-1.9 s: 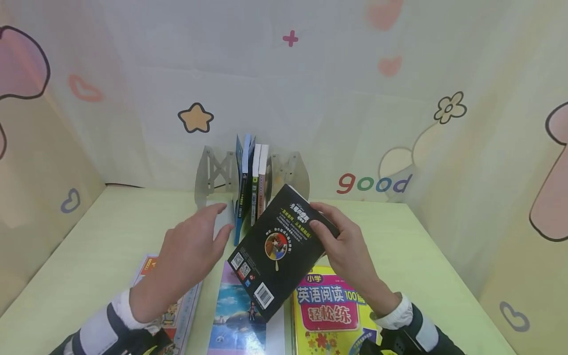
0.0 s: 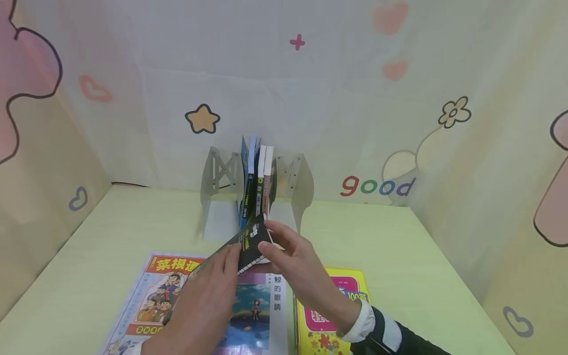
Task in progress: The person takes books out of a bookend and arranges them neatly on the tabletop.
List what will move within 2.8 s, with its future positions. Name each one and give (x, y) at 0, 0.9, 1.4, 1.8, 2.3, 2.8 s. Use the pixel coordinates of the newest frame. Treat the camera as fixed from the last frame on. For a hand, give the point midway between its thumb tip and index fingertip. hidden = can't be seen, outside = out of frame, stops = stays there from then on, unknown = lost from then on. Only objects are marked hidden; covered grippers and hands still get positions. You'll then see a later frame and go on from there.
black illustrated detective book: (238, 252) (198, 233) (163, 249) (145, 262) (121, 272) (126, 282)
left hand: (246, 267) (189, 245) (156, 237) (138, 240) (118, 234) (122, 227)
right hand: (265, 229) (292, 208) (314, 176) (314, 172) (310, 177) (310, 179)

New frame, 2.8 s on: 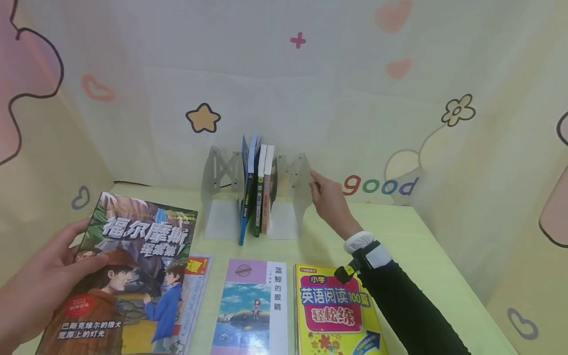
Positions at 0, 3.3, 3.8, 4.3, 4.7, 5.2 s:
black illustrated detective book: (126, 281) (162, 306) (163, 307) (197, 313) stops
left hand: (123, 226) (157, 278) (159, 281) (170, 253) (216, 211) (253, 170)

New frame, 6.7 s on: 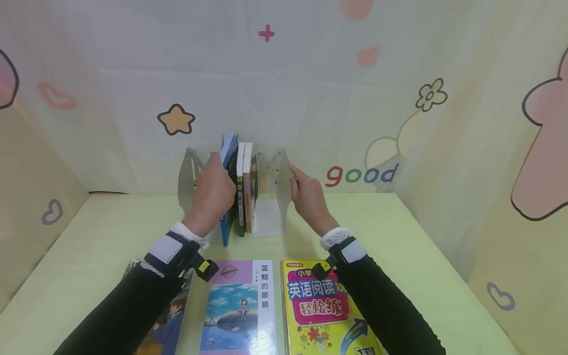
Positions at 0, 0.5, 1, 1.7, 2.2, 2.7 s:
blue book with cartoon rabbit: (228, 185) (226, 186) (221, 192) (207, 194) (169, 200) (157, 228)
left hand: (233, 168) (229, 171) (220, 186) (197, 192) (138, 195) (113, 209)

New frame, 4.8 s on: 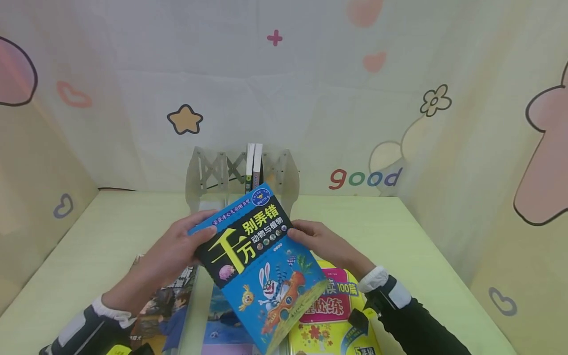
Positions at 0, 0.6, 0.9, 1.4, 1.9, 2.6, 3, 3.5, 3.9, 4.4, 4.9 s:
blue book with cartoon rabbit: (259, 268) (270, 269) (277, 273) (284, 275) (298, 273) (340, 264) (360, 266) (369, 272) (366, 282) (353, 294) (345, 305)
left hand: (228, 215) (240, 215) (247, 217) (252, 219) (246, 215) (203, 182) (191, 165) (199, 165) stops
right hand: (289, 226) (289, 242) (294, 243) (303, 245) (319, 243) (360, 238) (380, 244) (392, 250) (388, 257) (376, 268) (367, 276)

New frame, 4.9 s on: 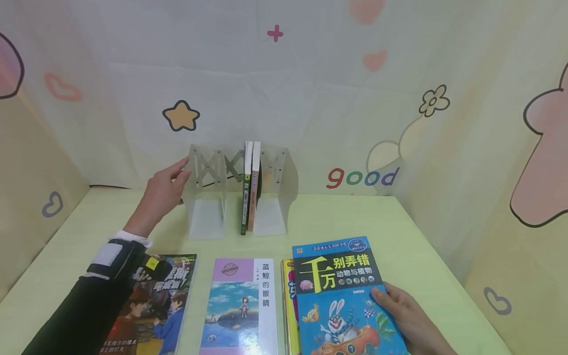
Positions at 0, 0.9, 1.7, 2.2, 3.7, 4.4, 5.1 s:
blue book with cartoon rabbit: (345, 307) (334, 311) (330, 313) stops
right hand: (366, 277) (355, 286) (356, 295) (357, 300) (341, 202) (276, 170) (255, 176)

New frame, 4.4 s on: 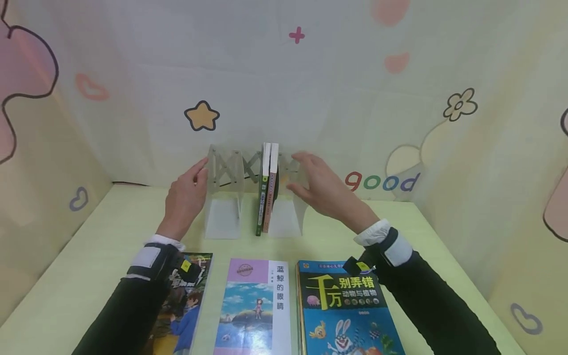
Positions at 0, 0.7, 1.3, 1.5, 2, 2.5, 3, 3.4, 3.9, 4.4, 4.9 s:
salmon-pink book: (271, 187) (271, 188) (275, 189) (277, 192) (282, 209) (286, 223) (299, 228) (313, 230) (324, 234) (327, 237) (321, 251)
right hand: (293, 173) (272, 177) (276, 188) (280, 192) (299, 203) (304, 220) (320, 223) (337, 221) (354, 219) (361, 217) (354, 222)

